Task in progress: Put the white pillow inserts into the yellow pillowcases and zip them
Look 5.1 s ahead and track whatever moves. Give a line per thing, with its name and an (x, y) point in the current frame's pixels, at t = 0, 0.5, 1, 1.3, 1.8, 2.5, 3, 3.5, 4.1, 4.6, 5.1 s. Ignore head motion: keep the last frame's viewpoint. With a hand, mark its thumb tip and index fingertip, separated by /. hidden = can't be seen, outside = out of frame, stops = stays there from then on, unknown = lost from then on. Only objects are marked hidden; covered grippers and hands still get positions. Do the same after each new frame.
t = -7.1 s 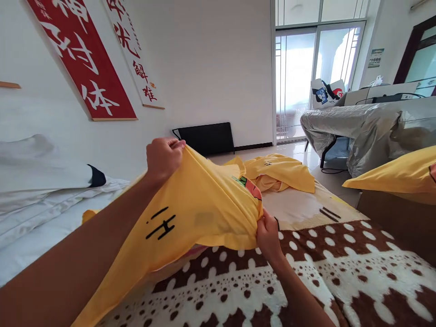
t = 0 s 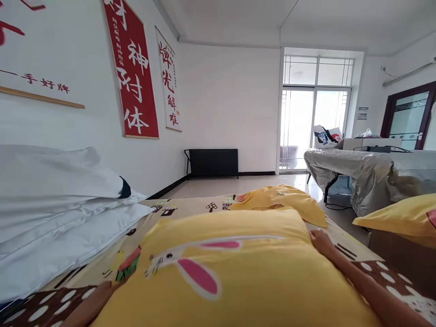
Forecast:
yellow rabbit-print pillowcase: (228, 271) (249, 241) (256, 227) (256, 227) (254, 224) (259, 225) (261, 236) (256, 235) (261, 227) stops
white pillow insert: hidden hidden hidden hidden (250, 253) (244, 254) (232, 260) (234, 256) stops
right hand: (305, 230)/(309, 242) (309, 252)/(306, 258) (315, 241)/(315, 244) (274, 208)/(272, 209) (278, 224)/(276, 222) (296, 231)/(289, 231) (291, 230)/(283, 223) (297, 226)/(291, 226) (294, 229)/(286, 221) (298, 226)/(292, 221) (296, 225)/(292, 221)

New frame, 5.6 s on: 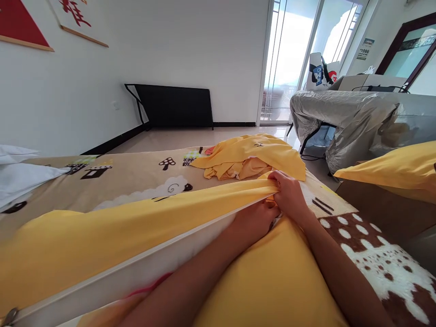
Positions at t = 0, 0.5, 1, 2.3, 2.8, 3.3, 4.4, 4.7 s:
white pillow insert: (167, 260) (163, 258) (165, 258) (157, 263) (168, 259) hidden (166, 262) (167, 262)
left hand: (273, 217)/(279, 216) (271, 210)/(276, 203) (269, 201)/(275, 198) (281, 214)/(287, 217) (273, 203)/(276, 194) unknown
right hand: (279, 194)/(267, 183) (271, 194)/(263, 186) (279, 195)/(269, 185) (268, 192)/(257, 185) (273, 191)/(259, 182) (272, 194)/(261, 183) (273, 194)/(264, 193) (275, 195)/(269, 197)

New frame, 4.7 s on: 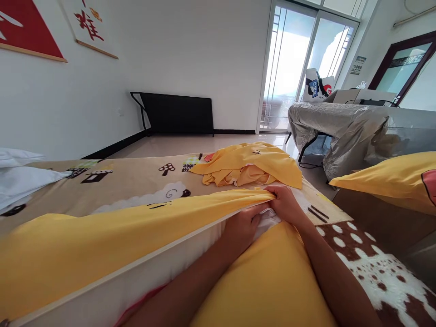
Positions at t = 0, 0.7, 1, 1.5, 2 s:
right hand: (270, 202)/(265, 204) (272, 204)/(258, 199) (271, 204)/(254, 195) (269, 205)/(252, 197) (271, 206)/(261, 207)

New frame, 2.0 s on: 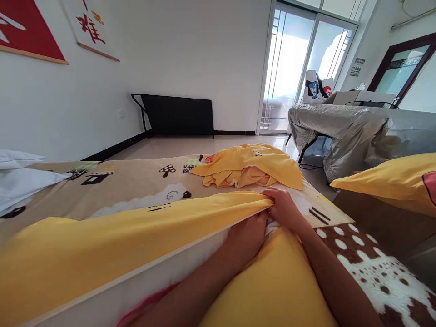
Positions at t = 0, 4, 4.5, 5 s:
yellow rabbit-print pillowcase: (191, 243) (181, 250) (181, 250) (175, 249)
right hand: (272, 208)/(263, 209) (258, 218)/(257, 210) (266, 211)/(263, 209) (263, 187)/(264, 192)

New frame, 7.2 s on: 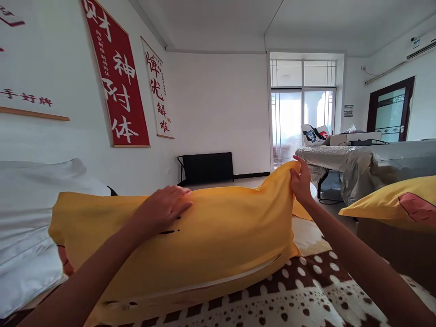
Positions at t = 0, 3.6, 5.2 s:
yellow rabbit-print pillowcase: (187, 245) (194, 254) (216, 225)
right hand: (293, 169)/(292, 157) (276, 206)/(269, 200) (277, 245)/(280, 247)

